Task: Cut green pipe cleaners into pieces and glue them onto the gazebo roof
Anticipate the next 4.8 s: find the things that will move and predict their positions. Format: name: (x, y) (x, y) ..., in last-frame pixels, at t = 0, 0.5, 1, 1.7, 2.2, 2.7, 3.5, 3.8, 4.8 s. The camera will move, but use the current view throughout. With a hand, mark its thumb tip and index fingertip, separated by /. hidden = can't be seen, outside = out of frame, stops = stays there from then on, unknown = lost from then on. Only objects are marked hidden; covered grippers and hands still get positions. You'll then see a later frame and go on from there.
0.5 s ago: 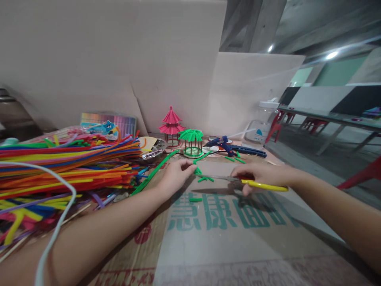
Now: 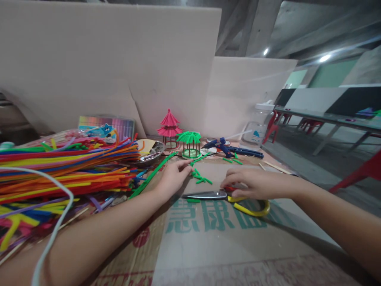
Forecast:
green pipe cleaner: (201, 158) (193, 159) (195, 160) (211, 153) (205, 154) (203, 156) (202, 157) stops
left hand: (194, 167)/(195, 163) (190, 164)/(192, 157) (195, 164)/(194, 168) (201, 170)/(202, 175) (203, 174)/(204, 176) (206, 176)/(205, 183) stops
right hand: (233, 196)/(223, 193) (202, 163)/(196, 163) (201, 167)/(197, 165) (201, 167)/(204, 169) (200, 170)/(203, 170) (200, 168)/(205, 171) stops

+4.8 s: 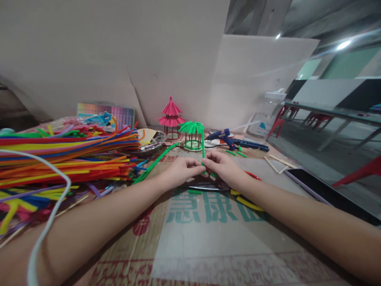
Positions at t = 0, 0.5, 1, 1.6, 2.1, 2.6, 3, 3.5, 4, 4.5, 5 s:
scissors with red and yellow handles: (230, 191) (230, 191) (232, 189) (251, 168) (252, 171) (242, 170) (247, 168) stops
green pipe cleaner: (203, 147) (204, 150) (203, 148) (203, 148) (203, 147) (209, 152) (214, 161) (211, 162) (214, 156) (211, 164) (216, 159)
left hand: (207, 168)/(205, 175) (209, 169)/(204, 176) (208, 169)/(203, 174) (209, 168)/(205, 175) (209, 167)/(203, 173) (208, 172)/(206, 175) (208, 178)/(206, 184) (208, 180)/(205, 186) (208, 176)/(208, 184) (209, 184)/(208, 187) (212, 182)/(212, 183)
right hand: (201, 159)/(205, 164) (210, 157)/(210, 155) (243, 194)/(220, 183) (251, 180)/(237, 169) (251, 181)/(243, 171) (245, 177)/(236, 165) (209, 177)/(209, 178) (210, 176)/(211, 180) (210, 173)/(214, 177) (211, 179)/(213, 183) (210, 175)/(215, 180)

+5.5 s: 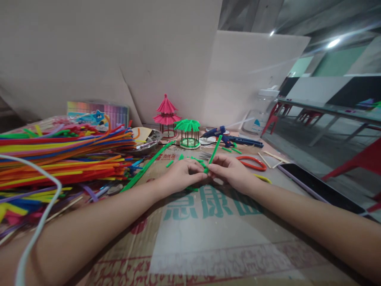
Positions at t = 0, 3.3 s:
green pipe cleaner: (214, 153) (201, 143)
left hand: (207, 176)/(207, 182) (205, 166)/(205, 174)
right hand: (207, 167)/(211, 170) (235, 176)/(230, 169)

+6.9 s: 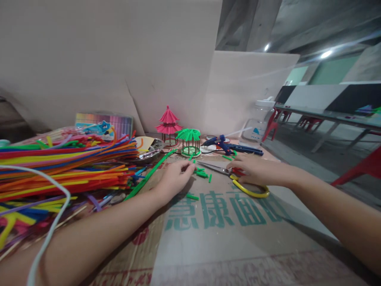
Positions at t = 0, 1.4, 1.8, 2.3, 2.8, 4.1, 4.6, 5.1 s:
green pipe cleaner: (192, 158) (204, 155) (204, 156) (201, 159) stops
left hand: (196, 166)/(195, 175) (200, 170)/(202, 169) (198, 167)/(199, 172) (201, 172)/(202, 176) (203, 171)/(201, 180) (204, 172)/(203, 180) (203, 172)/(202, 180) (201, 174)/(200, 180)

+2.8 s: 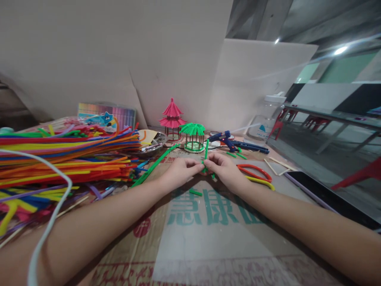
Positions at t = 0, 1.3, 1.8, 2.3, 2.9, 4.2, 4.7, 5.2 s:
left hand: (207, 166)/(205, 175) (208, 167)/(206, 175) (207, 167)/(205, 176) (205, 169)/(203, 176) (205, 177)/(203, 180) (209, 171)/(206, 179) stops
right hand: (202, 161)/(206, 165) (204, 160)/(209, 166) (203, 161)/(207, 166) (202, 163)/(206, 166) (202, 172)/(208, 175) (206, 159)/(209, 162) (205, 161)/(210, 164) (225, 167)/(222, 164)

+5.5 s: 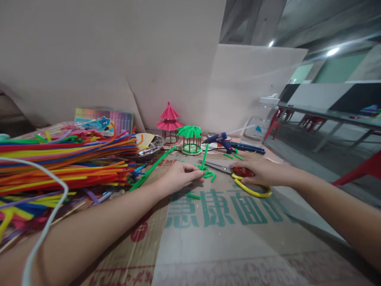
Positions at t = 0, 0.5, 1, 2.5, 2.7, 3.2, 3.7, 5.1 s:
scissors with red and yellow handles: (235, 174) (248, 164) (243, 175) (240, 177) (240, 177) (241, 176) (240, 174) (245, 173)
left hand: (206, 173)/(204, 181) (205, 171)/(203, 179) (206, 173)/(205, 181) (206, 175)/(206, 182) (205, 174)/(205, 181) (206, 174)/(205, 183) (198, 171)/(201, 168) (200, 167)/(202, 164)
right hand: (243, 180)/(233, 169) (245, 171)/(237, 163) (240, 186)/(234, 176) (240, 188)/(235, 183) (238, 188)/(235, 182) (239, 186)/(234, 185) (241, 183)/(236, 173) (204, 164)/(204, 163)

